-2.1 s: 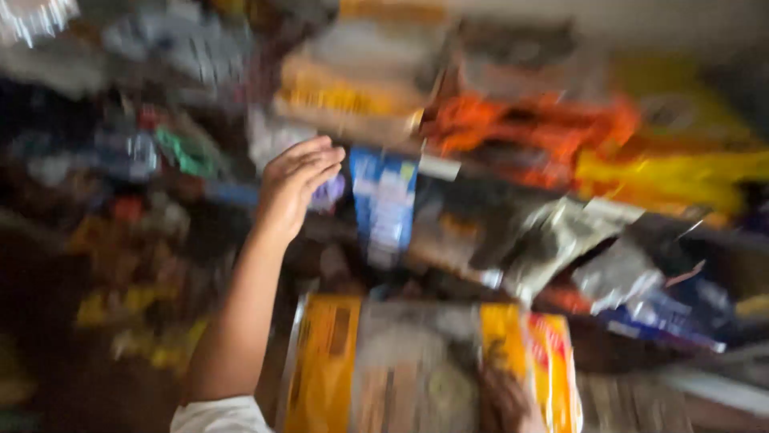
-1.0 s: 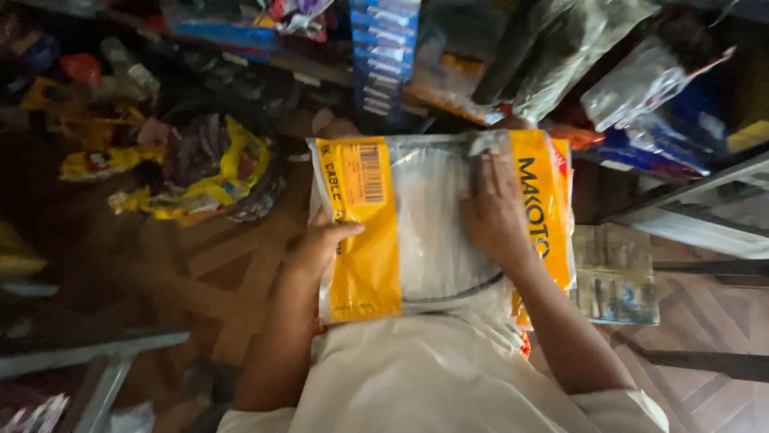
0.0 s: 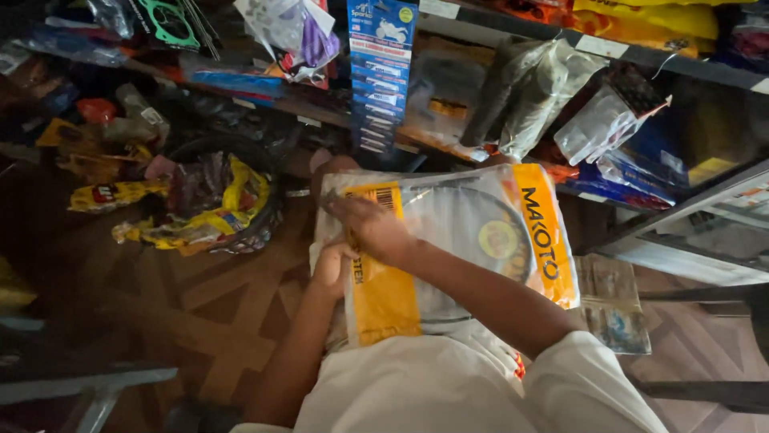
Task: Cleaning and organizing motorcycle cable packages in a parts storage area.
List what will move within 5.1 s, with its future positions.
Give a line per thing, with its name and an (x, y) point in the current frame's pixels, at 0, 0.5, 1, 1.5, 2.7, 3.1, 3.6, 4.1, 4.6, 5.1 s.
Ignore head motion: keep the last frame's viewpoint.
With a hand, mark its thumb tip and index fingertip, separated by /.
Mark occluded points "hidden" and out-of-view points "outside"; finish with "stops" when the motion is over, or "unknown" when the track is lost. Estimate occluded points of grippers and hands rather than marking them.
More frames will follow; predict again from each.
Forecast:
Makoto cable package with wide yellow barcode band: (451, 253) (453, 250) (449, 248) (459, 240) (449, 239) (429, 244) (420, 244) (418, 243) (437, 257) (424, 241)
small dark wiping cloth: (334, 202) (333, 212) (338, 206) (351, 229) (364, 303) (527, 269) (529, 275) (536, 232) (584, 220) (526, 156)
left hand: (353, 252)/(363, 228) (350, 239)/(359, 231) (337, 222)/(348, 217) (330, 221)/(353, 220) (361, 232)/(367, 204) (360, 237)/(363, 206) (356, 240)/(362, 212) (361, 245)/(365, 211) (365, 248)/(371, 214) (364, 246)/(365, 205)
right hand: (356, 233)/(330, 201) (358, 227)/(344, 213) (363, 228)/(347, 212) (366, 265)/(356, 243) (381, 327)/(372, 312) (525, 271)/(526, 253) (525, 285)/(542, 262) (541, 224)/(538, 213) (575, 247)/(585, 228) (521, 169)/(524, 155)

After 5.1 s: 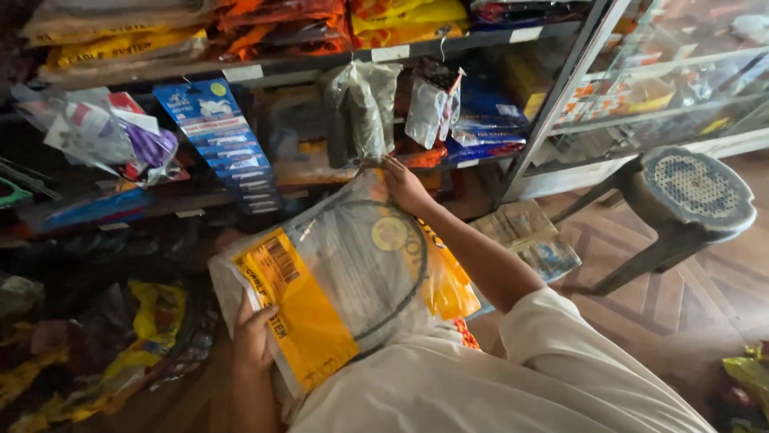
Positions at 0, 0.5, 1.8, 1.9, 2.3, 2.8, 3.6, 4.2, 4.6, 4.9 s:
Makoto cable package with wide yellow barcode band: (336, 274) (341, 275) (360, 273) (359, 267) (351, 272) (355, 265) (356, 271) (299, 243) (161, 72) outside
small dark wiping cloth: (382, 162) (344, 182) (322, 244) (280, 295) (386, 196) (302, 296) (388, 223) (416, 186) (401, 192) (374, 205)
left hand: (275, 309)/(261, 271) (276, 306)/(263, 272) (279, 310)/(271, 271) (278, 309)/(274, 270) (277, 309)/(273, 271) (273, 292)/(267, 268) (297, 302)/(277, 264) (248, 294)/(211, 256) (141, 110)/(80, 99) outside/(51, 8)
right hand: (383, 175)/(381, 162) (347, 212)/(347, 202) (340, 298)/(332, 262) (304, 331)/(290, 292) (364, 248)/(379, 215) (331, 343)/(306, 303) (371, 272)/(376, 226) (431, 230)/(412, 202) (418, 218)/(402, 195) (392, 232)/(374, 209)

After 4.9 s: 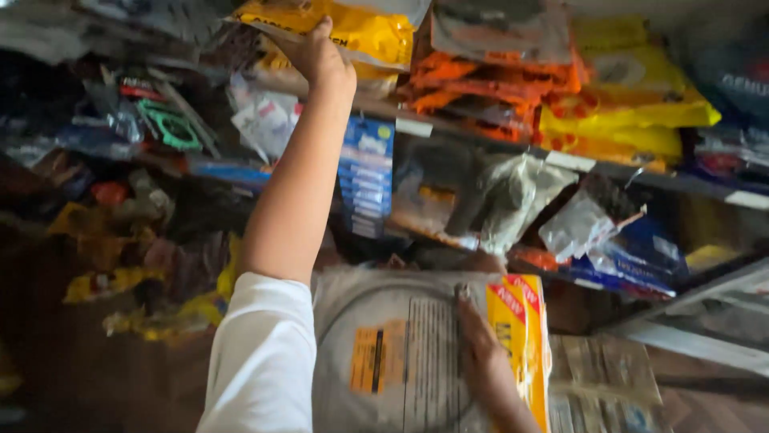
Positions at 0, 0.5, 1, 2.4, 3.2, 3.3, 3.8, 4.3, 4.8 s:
clear Makoto cable package with small orange label: (415, 355) (415, 355) (407, 346) (426, 340) (421, 342) (418, 337) (419, 337) (415, 327) (416, 326)
small dark wiping cloth: (464, 301) (461, 294) (466, 311) (380, 282) (296, 322) (315, 318) (321, 312) (321, 298) (328, 293)
left hand: (325, 20)/(267, 12) (325, 149)/(318, 132) (308, 332)/(290, 314) (323, 310)/(342, 301) (308, 309)/(331, 293) (299, 312)/(326, 295) (300, 309)/(332, 297) (298, 305)/(328, 294) (308, 306)/(335, 301)
right hand: (470, 339)/(462, 305) (470, 337)/(461, 297) (457, 347)/(461, 312) (366, 317)/(370, 283) (315, 347)/(308, 311) (315, 346)/(312, 305) (331, 336)/(321, 303) (322, 322)/(309, 298) (338, 316)/(330, 300)

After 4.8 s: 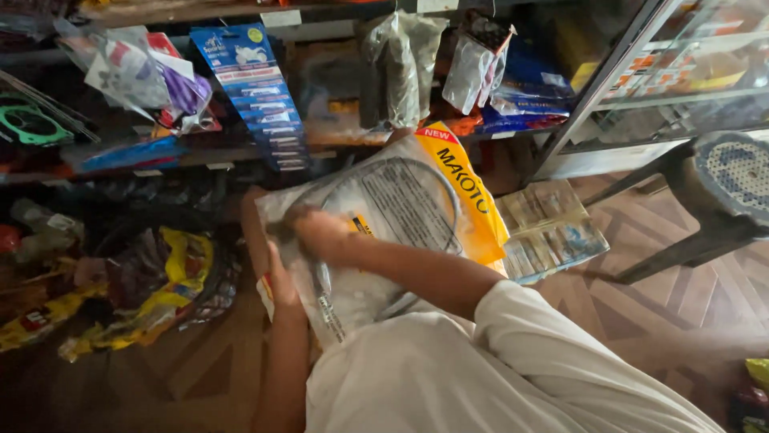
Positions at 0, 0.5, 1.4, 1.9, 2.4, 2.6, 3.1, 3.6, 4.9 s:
clear Makoto cable package with small orange label: (379, 226) (382, 229) (380, 222) (385, 224) (379, 229) (373, 230) (361, 236) (376, 229) (379, 229)
small dark wiping cloth: (285, 225) (286, 264) (387, 234) (421, 200) (466, 193) (441, 175) (384, 141) (386, 132) (302, 219)
left hand: (271, 245)/(296, 233) (260, 244)/(292, 238) (300, 241)/(304, 237) (327, 256)/(312, 227) (326, 261)/(316, 233) (308, 259)/(300, 234) (295, 265)/(287, 233) (283, 242)/(290, 235) (293, 239)/(305, 228)
right hand: (303, 241)/(290, 231) (327, 309)/(295, 286) (411, 260)/(400, 246) (440, 241)/(422, 217) (469, 223)/(459, 192) (445, 213)/(442, 183) (380, 160)/(376, 138) (372, 184)/(368, 154) (312, 267)/(298, 236)

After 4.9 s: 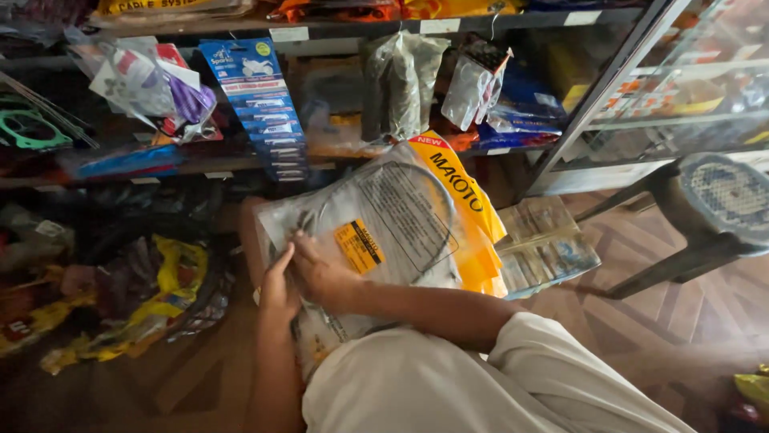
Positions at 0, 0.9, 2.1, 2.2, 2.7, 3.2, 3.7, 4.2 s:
small dark wiping cloth: (303, 229) (354, 187) (387, 182) (334, 222) (396, 181) (331, 246) (419, 193) (350, 251)
left hand: (293, 248)/(305, 238) (313, 261)/(311, 241) (296, 254)/(301, 240) stops
right hand: (311, 277)/(298, 246) (371, 206)/(357, 184) (391, 225)/(390, 215) (363, 261)/(356, 243) (409, 215)/(408, 204) (363, 283)/(352, 268) (424, 217)/(423, 213) (380, 279)/(367, 268)

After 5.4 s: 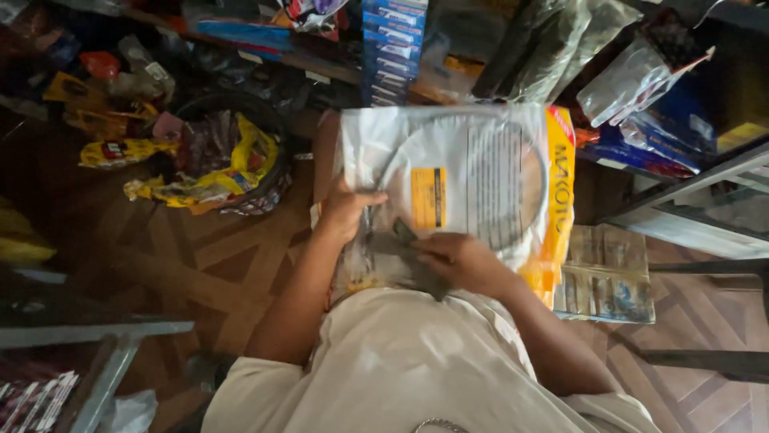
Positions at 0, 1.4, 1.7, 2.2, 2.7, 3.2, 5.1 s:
clear Makoto cable package with small orange label: (454, 192) (480, 185) (488, 175) (471, 182) (467, 188) (442, 184) outside
small dark wiping cloth: (415, 250) (534, 142) (512, 126) (383, 179) (460, 208) (529, 155) (531, 174)
left hand: (383, 198)/(381, 169) (362, 174)/(359, 152) (390, 184)/(383, 156) (370, 186)/(379, 169) (376, 185)/(374, 164) (374, 185)/(374, 165) outside
right hand: (431, 254)/(424, 241) (510, 174)/(536, 143) (490, 150)/(512, 120) (386, 221)/(377, 182) (466, 247)/(464, 209) (524, 171)/(529, 155) (552, 177)/(542, 161)

